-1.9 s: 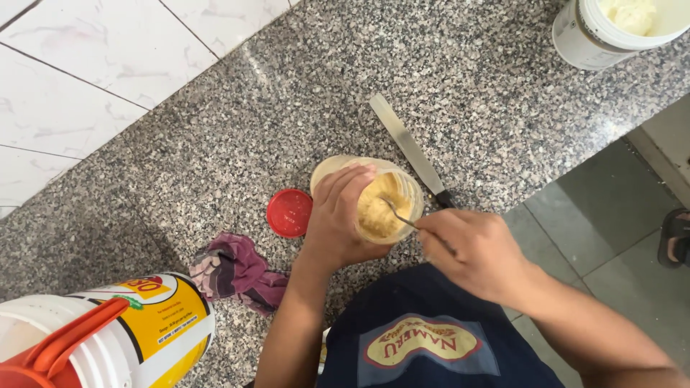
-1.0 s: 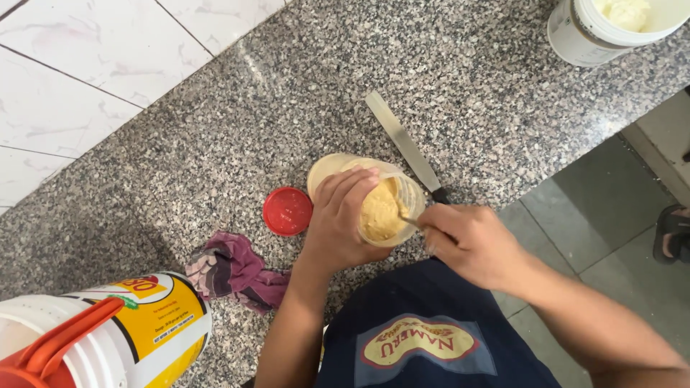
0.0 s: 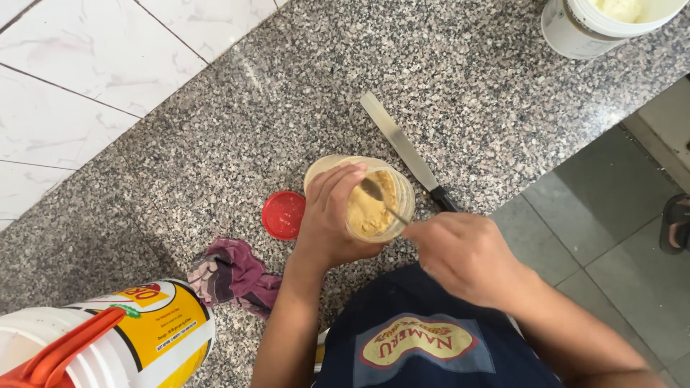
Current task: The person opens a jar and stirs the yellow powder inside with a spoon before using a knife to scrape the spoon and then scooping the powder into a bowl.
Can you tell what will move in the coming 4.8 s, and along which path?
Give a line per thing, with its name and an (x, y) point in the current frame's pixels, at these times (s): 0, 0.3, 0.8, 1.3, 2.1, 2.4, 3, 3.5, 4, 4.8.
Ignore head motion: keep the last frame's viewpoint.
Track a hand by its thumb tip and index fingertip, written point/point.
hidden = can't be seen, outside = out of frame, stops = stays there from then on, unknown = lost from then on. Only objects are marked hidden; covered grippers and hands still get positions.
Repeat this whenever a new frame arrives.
metal spoon: (396, 214) (380, 206) (381, 201) (380, 194) (391, 188) (397, 197) (405, 211) (406, 215) (401, 222) (408, 219)
left hand: (389, 232)/(358, 173) (387, 227)/(355, 168) (382, 232)/(356, 165) (382, 227)/(349, 163) (378, 222)/(348, 157) (371, 223)/(341, 153) (395, 225)/(369, 164) (392, 234)/(365, 174) stops
right hand: (420, 250)/(410, 231) (417, 255)/(393, 222) (416, 244)/(387, 211) (414, 228)/(390, 205) (428, 224)/(408, 206) (439, 240)/(416, 219) (427, 254)/(414, 232) (426, 260)/(423, 250) (424, 276)/(418, 264) (424, 264)/(417, 253)

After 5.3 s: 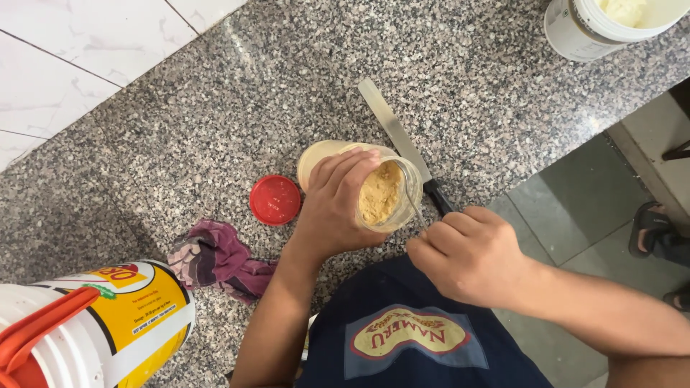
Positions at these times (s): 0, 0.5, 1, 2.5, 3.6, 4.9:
left hand: (394, 219)/(375, 159) (390, 223)/(376, 162) (393, 226)/(377, 166) (395, 233)/(376, 180) (394, 231)/(379, 179) (395, 232)/(374, 173)

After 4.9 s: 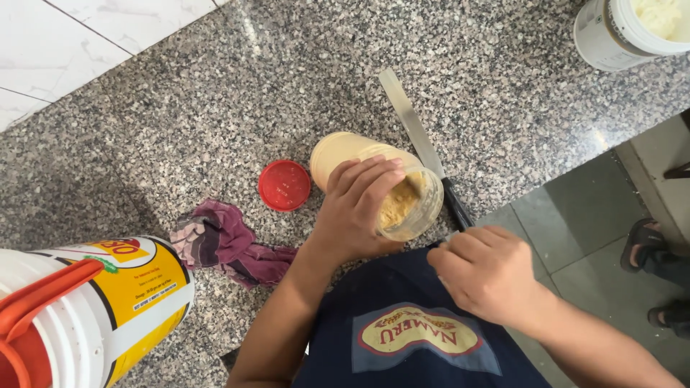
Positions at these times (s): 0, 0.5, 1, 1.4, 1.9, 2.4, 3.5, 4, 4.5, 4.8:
metal spoon: (436, 220) (437, 221) (436, 220) (434, 222) (437, 222) (411, 247) (435, 237) (439, 238) (440, 243) (441, 236)
left hand: (411, 235)/(397, 174) (413, 237)/(397, 175) (406, 235)/(396, 175) (409, 235)/(393, 174) (410, 236)/(393, 176) (395, 250)/(376, 202) (401, 243)/(378, 200) (412, 240)/(385, 191) (417, 242)/(397, 193) (417, 239)/(397, 190)
right hand: (440, 269)/(436, 258) (440, 264)/(436, 255) (439, 259)/(436, 252) (437, 260)/(432, 257) (443, 272)/(437, 259) (436, 287)/(426, 270) (441, 281)/(439, 270) (440, 285)/(440, 270) (437, 291)/(437, 272) (437, 279)/(437, 265)

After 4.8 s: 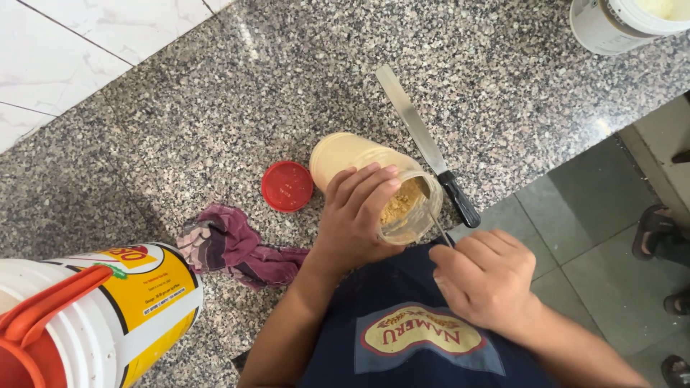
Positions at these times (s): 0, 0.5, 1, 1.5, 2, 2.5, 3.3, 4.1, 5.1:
metal spoon: (439, 226) (446, 221) (427, 228) (430, 228) (436, 228) (428, 219) (422, 214) (429, 210) (418, 217)
left hand: (415, 231)/(393, 182) (412, 235)/(399, 183) (405, 233)/(389, 186) (405, 242)/(391, 191) (406, 243)/(406, 199) (404, 243)/(402, 194) (404, 242)/(394, 193) (402, 240)/(393, 192) (396, 241)/(392, 193)
right hand: (436, 269)/(436, 254) (501, 212)/(485, 204) (446, 250)/(442, 241) (445, 252)/(457, 252) (453, 250)/(456, 247) (443, 251)/(448, 242) (443, 232)/(442, 240) (439, 218)/(444, 220) (442, 241)/(437, 230)

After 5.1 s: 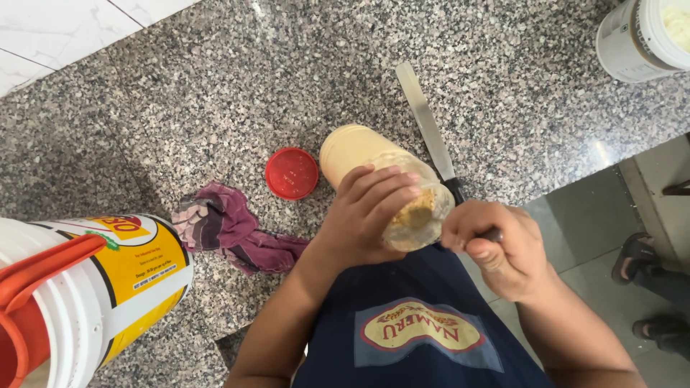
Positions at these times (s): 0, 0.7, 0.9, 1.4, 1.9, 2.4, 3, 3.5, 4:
metal spoon: (444, 222) (438, 225) (437, 221) (435, 213) (426, 219) (441, 227) (436, 226) (436, 217) (434, 214)
right hand: (470, 249)/(460, 237) (456, 238)/(450, 233) (461, 242)/(453, 234) (451, 242)/(448, 229) (445, 237)/(441, 229) (449, 244)/(448, 237) (459, 249)/(449, 238) (459, 234)/(451, 229) (453, 231)/(444, 225)

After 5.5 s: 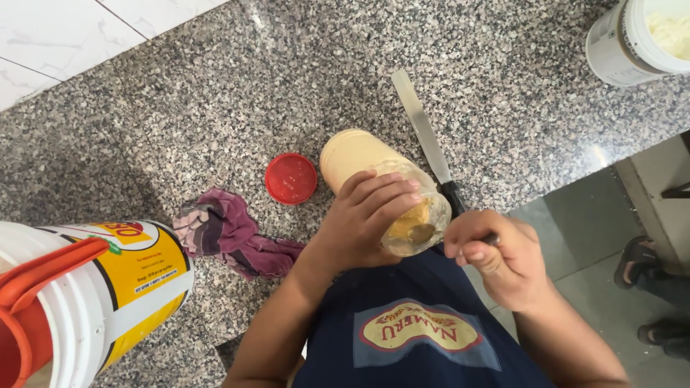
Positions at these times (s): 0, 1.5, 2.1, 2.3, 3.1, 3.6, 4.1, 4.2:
metal spoon: (446, 234) (430, 222) (430, 219) (439, 227) (432, 222) (445, 221) (431, 225) (439, 226)
right hand: (469, 247)/(462, 245) (463, 238)/(452, 233) (450, 232)/(445, 231) (462, 232)/(454, 232) (453, 230)/(448, 231) (476, 232)/(465, 228) (450, 229)/(444, 229) (464, 229)/(454, 228)

